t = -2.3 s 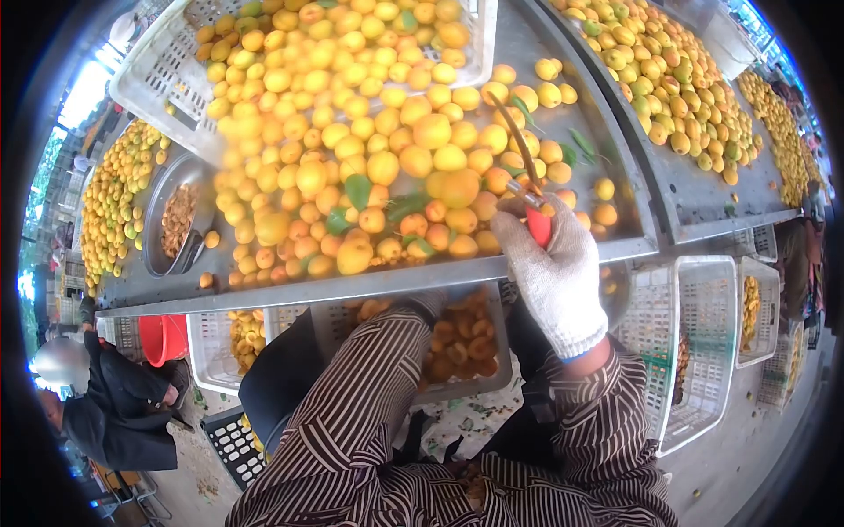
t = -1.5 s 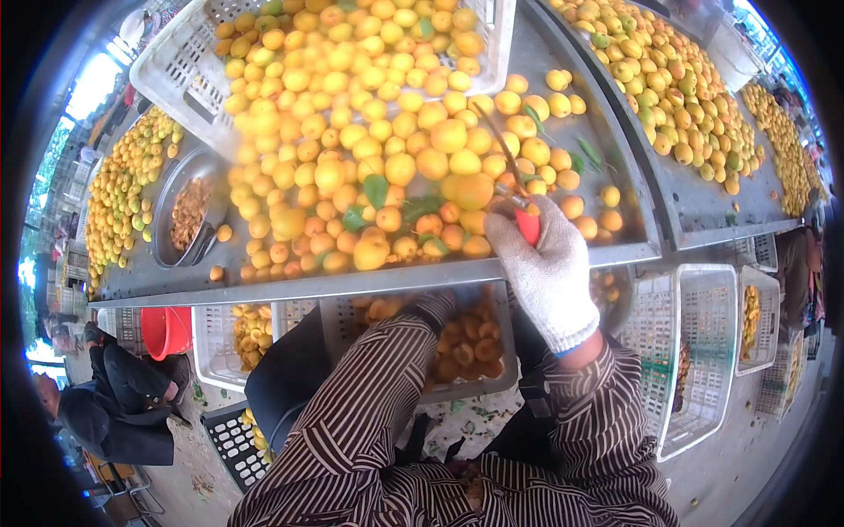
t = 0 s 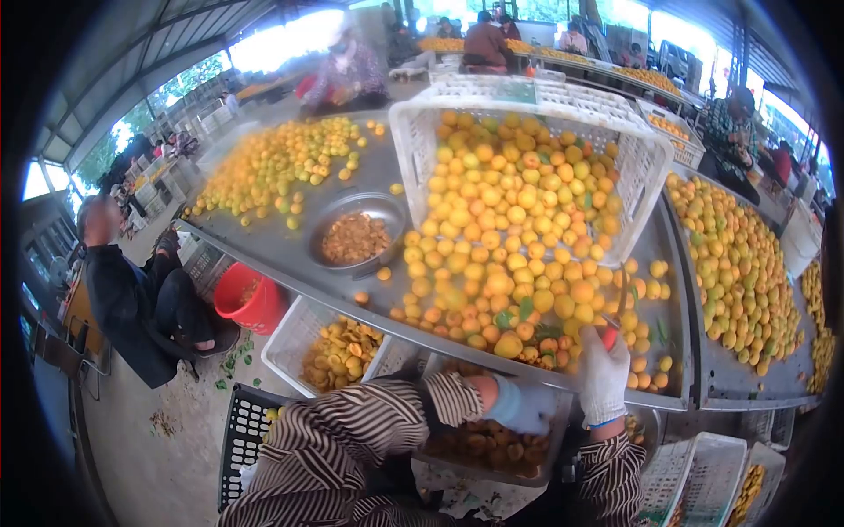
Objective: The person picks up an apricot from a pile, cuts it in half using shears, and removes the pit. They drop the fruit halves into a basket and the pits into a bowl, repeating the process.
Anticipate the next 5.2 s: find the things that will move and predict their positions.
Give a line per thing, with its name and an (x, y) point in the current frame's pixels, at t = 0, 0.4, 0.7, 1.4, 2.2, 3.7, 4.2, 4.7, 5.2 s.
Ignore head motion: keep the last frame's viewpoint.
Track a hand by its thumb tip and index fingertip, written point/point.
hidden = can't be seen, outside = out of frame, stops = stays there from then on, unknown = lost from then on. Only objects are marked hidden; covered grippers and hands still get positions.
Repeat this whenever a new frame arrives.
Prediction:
red-handled curved knife: (616, 316) (614, 305) (605, 308) (601, 313) (599, 309) (632, 306) (617, 310) (559, 332) (535, 345)
left hand: (540, 427)/(532, 420) (459, 238)/(459, 222) (483, 216)/(474, 207) (465, 209)/(456, 202) (477, 224)/(470, 203) (454, 258)/(446, 258) (512, 261)/(484, 261) (519, 346)/(527, 303) (530, 367)/(527, 325)
right hand: (588, 326)/(588, 335) (586, 314)/(584, 319) (583, 318)/(583, 316) (578, 324)/(582, 321) (579, 319)/(582, 316) (606, 315)/(609, 312) (595, 319)/(598, 314) (535, 356)/(535, 345) (531, 360)/(540, 346)

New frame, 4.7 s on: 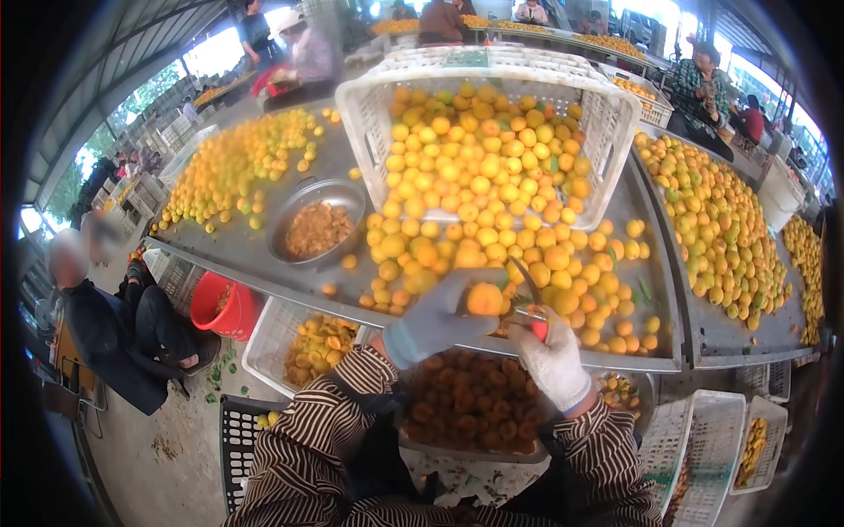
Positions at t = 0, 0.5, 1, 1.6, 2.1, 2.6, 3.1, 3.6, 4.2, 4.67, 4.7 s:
red-handled curved knife: (535, 303) (512, 320) (508, 316) (533, 311) (513, 318) (515, 323) (505, 321) (496, 325) (497, 327) (505, 325) (505, 325)
apricot: (484, 299) (489, 314) (485, 314) (472, 292) (467, 293) (475, 287) stops
left hand: (493, 322)/(497, 275) (508, 344)/(500, 299) (496, 334)/(492, 298) (478, 308)/(493, 282) (484, 310)/(482, 273) (467, 293)/(479, 269) (477, 305)/(480, 266) (468, 285)/(485, 269) (460, 270)/(497, 270) (485, 302)/(485, 274) (484, 301)/(483, 276)
right hand: (512, 332)/(512, 319) (509, 336)/(517, 319) (502, 335)/(507, 316) (500, 344)/(496, 342) (499, 338)/(508, 332) (496, 344)/(502, 340) (495, 346)/(501, 341) (486, 343)/(492, 338) (485, 344)/(488, 340) (490, 346)/(498, 347) (489, 346)/(497, 348)

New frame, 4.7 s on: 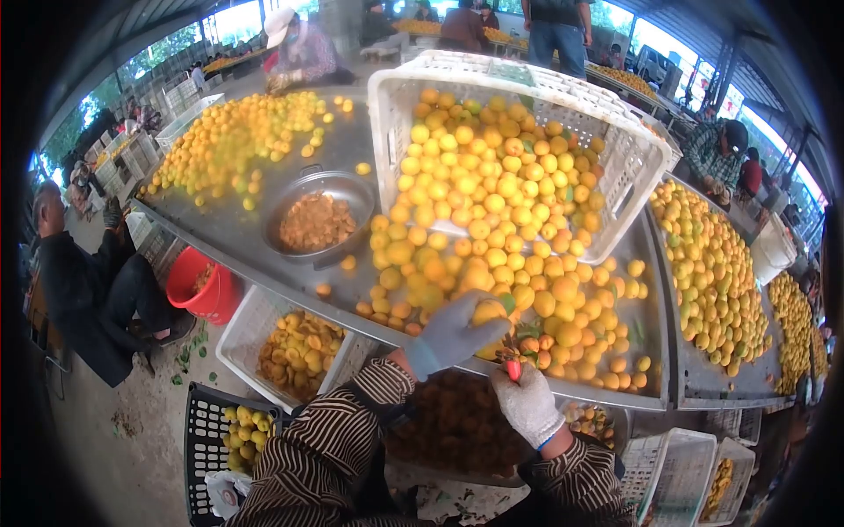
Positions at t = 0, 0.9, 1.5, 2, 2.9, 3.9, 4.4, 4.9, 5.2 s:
red-handled curved knife: (512, 353) (544, 337) (547, 340) (566, 317) (643, 337) (637, 345) (544, 344) (554, 331) (632, 321)
apricot: (489, 314) (509, 360) (518, 344) (512, 352) (540, 376) (528, 378) (505, 354) (505, 360) (530, 381)
left hand: (500, 328)/(499, 301) (513, 342)/(528, 344) (510, 333)/(523, 313) (508, 324)/(524, 337) (536, 369)/(539, 367) (531, 353)/(541, 367) (509, 323)/(528, 332) (511, 330)/(529, 343) (537, 373)/(540, 381)
right hand: (494, 373)/(501, 375) (512, 359)/(513, 337) (519, 351)/(514, 336) (545, 334)/(526, 325) (610, 321)/(591, 348) (609, 323)/(585, 352) (519, 345)/(523, 335) (522, 355)/(528, 350) (585, 338)/(583, 346)

